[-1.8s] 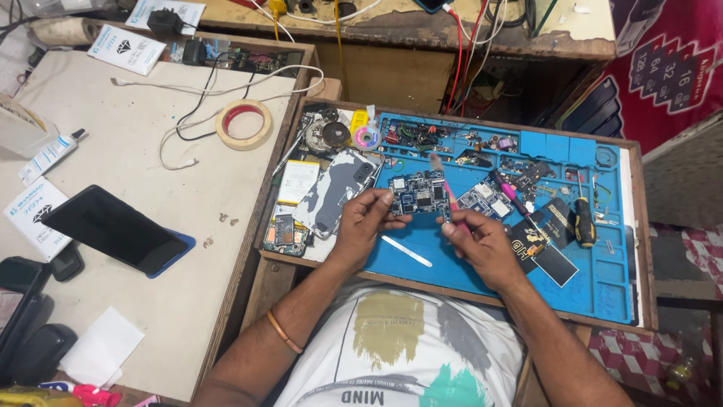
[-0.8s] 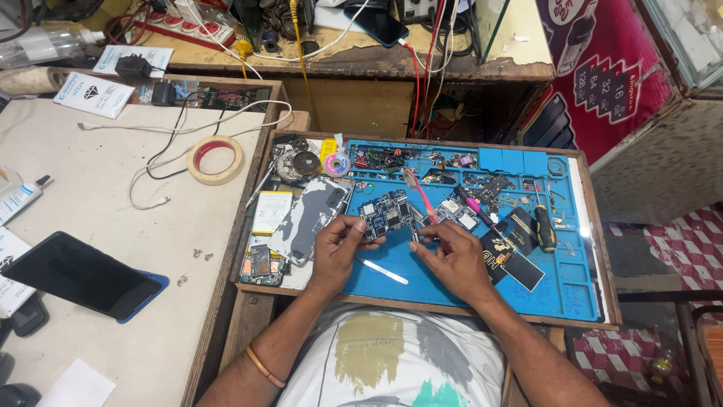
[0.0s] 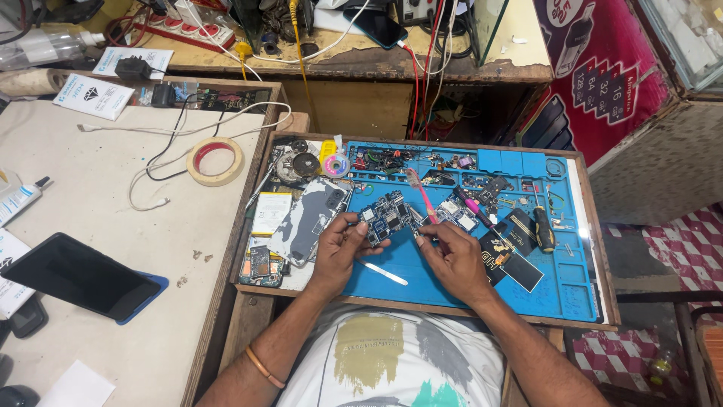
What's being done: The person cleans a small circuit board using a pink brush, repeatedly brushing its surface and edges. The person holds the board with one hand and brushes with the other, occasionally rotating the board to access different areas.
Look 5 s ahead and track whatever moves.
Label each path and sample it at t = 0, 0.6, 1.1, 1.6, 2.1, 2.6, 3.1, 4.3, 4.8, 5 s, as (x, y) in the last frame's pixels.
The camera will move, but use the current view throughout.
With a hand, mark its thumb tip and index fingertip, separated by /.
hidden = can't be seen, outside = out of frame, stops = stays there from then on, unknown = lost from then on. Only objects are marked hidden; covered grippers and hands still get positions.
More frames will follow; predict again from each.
small blue circuit board: (386, 217) (404, 238) (402, 243) (399, 240) (397, 242) (397, 244) (398, 241) stops
pink toothbrush: (427, 203) (435, 201) (434, 203) (437, 207) (443, 209) (438, 215) (443, 208) stops
left hand: (362, 225)/(369, 224) (376, 238)/(385, 241) (377, 238)/(387, 241) (372, 232)/(382, 238) (372, 234)/(383, 238) (371, 232)/(383, 237) (367, 229)/(386, 232) (376, 234)/(386, 237) stops
right hand: (420, 241)/(421, 230) (434, 231)/(427, 234) (427, 237)/(424, 232) (423, 244)/(423, 226) (424, 246)/(425, 229) (422, 248)/(420, 236) (427, 246)/(427, 237) stops

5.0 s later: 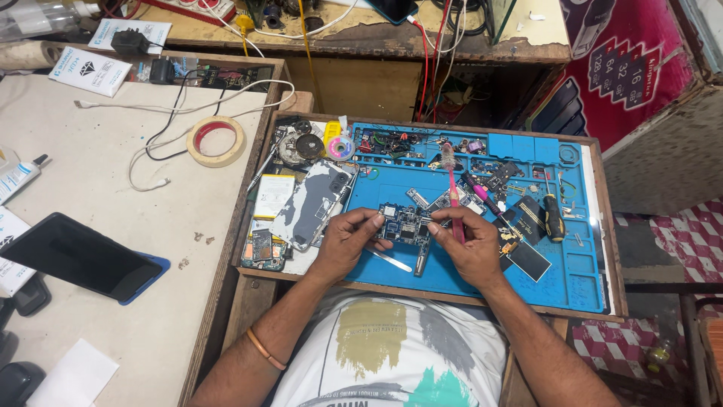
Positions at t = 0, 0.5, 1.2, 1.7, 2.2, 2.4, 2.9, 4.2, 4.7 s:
pink toothbrush: (453, 191) (453, 189) (439, 191) (435, 197) (438, 195) (441, 192) (440, 190) (437, 192) (429, 202)
left hand: (377, 220)/(388, 221) (377, 220)/(387, 220) (379, 223)/(388, 223) (375, 220)/(387, 214) (376, 219)/(390, 216) (381, 224)/(393, 220) (386, 230)/(396, 243) (389, 232)/(389, 245) (376, 215)/(381, 226)
right hand: (433, 229)/(435, 218) (434, 225)/(435, 217) (430, 227)/(431, 225) (423, 235)/(428, 226) (428, 228)/(431, 227) (435, 222)/(433, 225) (437, 219)/(433, 223) (434, 223)/(431, 227) (423, 237)/(422, 232)

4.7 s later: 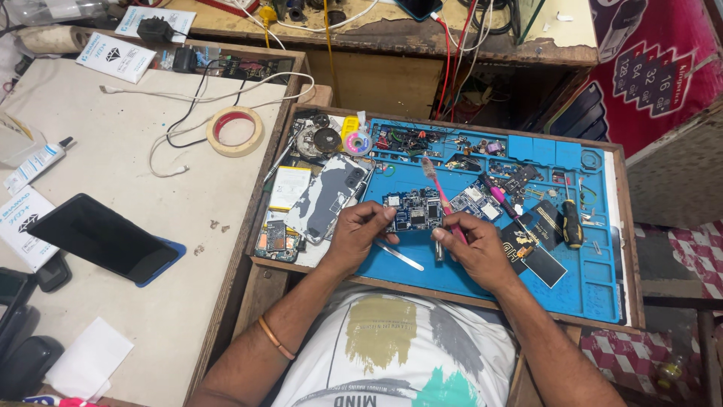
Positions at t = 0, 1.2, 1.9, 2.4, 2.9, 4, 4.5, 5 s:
small blue circuit board: (415, 210) (404, 193) (406, 193) (407, 196) (416, 220) stops
pink toothbrush: (444, 201) (447, 197) (457, 196) (454, 194) (449, 191) (454, 192) (451, 196) (437, 203)
left hand: (390, 212)/(395, 223) (375, 200)/(385, 203) (376, 202)/(386, 206) (379, 207)/(389, 212) (391, 214)/(402, 222) stops
right hand: (437, 236)/(436, 231) (445, 225)/(440, 227) (439, 230)/(444, 223) (441, 227)/(442, 220) (438, 227)/(437, 201) (434, 233)/(439, 211) (449, 229)/(440, 201) (442, 237)/(436, 213)

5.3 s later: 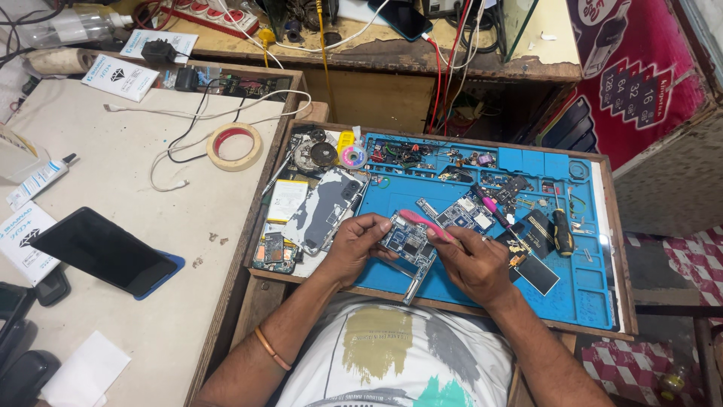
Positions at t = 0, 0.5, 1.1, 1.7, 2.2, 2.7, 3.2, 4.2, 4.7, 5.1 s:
small blue circuit board: (409, 240) (400, 215) (401, 205) (410, 208) (411, 223) (410, 221) (416, 217) stops
pink toothbrush: (435, 230) (460, 204) (441, 203) (464, 193) (464, 191) (464, 190) (468, 191) (462, 190) (450, 195) (452, 195)
left hand: (386, 224)/(396, 231) (370, 209)/(380, 215) (371, 211)/(376, 212) (384, 222)/(386, 227) (397, 247)/(395, 242) (393, 241)/(392, 238) (395, 232)/(393, 237) (394, 229)/(398, 229) (388, 221)/(389, 228) (384, 220)/(386, 230)
right hand: (437, 248)/(429, 234) (440, 238)/(441, 222) (432, 244)/(438, 235) (443, 231)/(450, 223) (448, 227)/(450, 219) (449, 225)/(450, 220) (446, 228)/(452, 218) (443, 231)/(448, 221) (438, 235)/(448, 231) (444, 231)/(449, 231)

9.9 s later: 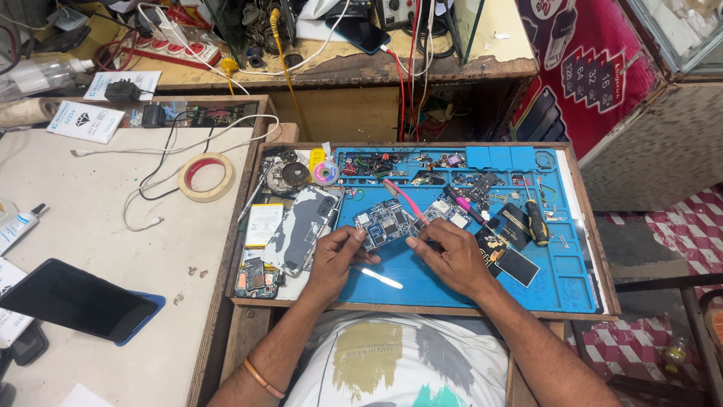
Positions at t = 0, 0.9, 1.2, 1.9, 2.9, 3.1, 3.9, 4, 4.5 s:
small blue circuit board: (385, 224) (383, 222) (384, 222) (396, 240) (394, 236) (393, 236) (385, 229) stops
pink toothbrush: (413, 207) (413, 206) (416, 202) (427, 195) (422, 197) (419, 198) (414, 208) stops
left hand: (361, 234)/(369, 244) (360, 234)/(368, 243) (362, 235)/(366, 238) (371, 247)/(376, 249) (370, 246)/(374, 245) (369, 246)/(374, 247) (359, 238)/(365, 241) stops
right hand: (411, 244)/(421, 245) (412, 243)/(419, 241) (416, 237)/(421, 237) (417, 237)/(421, 230) (411, 244)/(418, 233) (408, 250)/(418, 235) stops

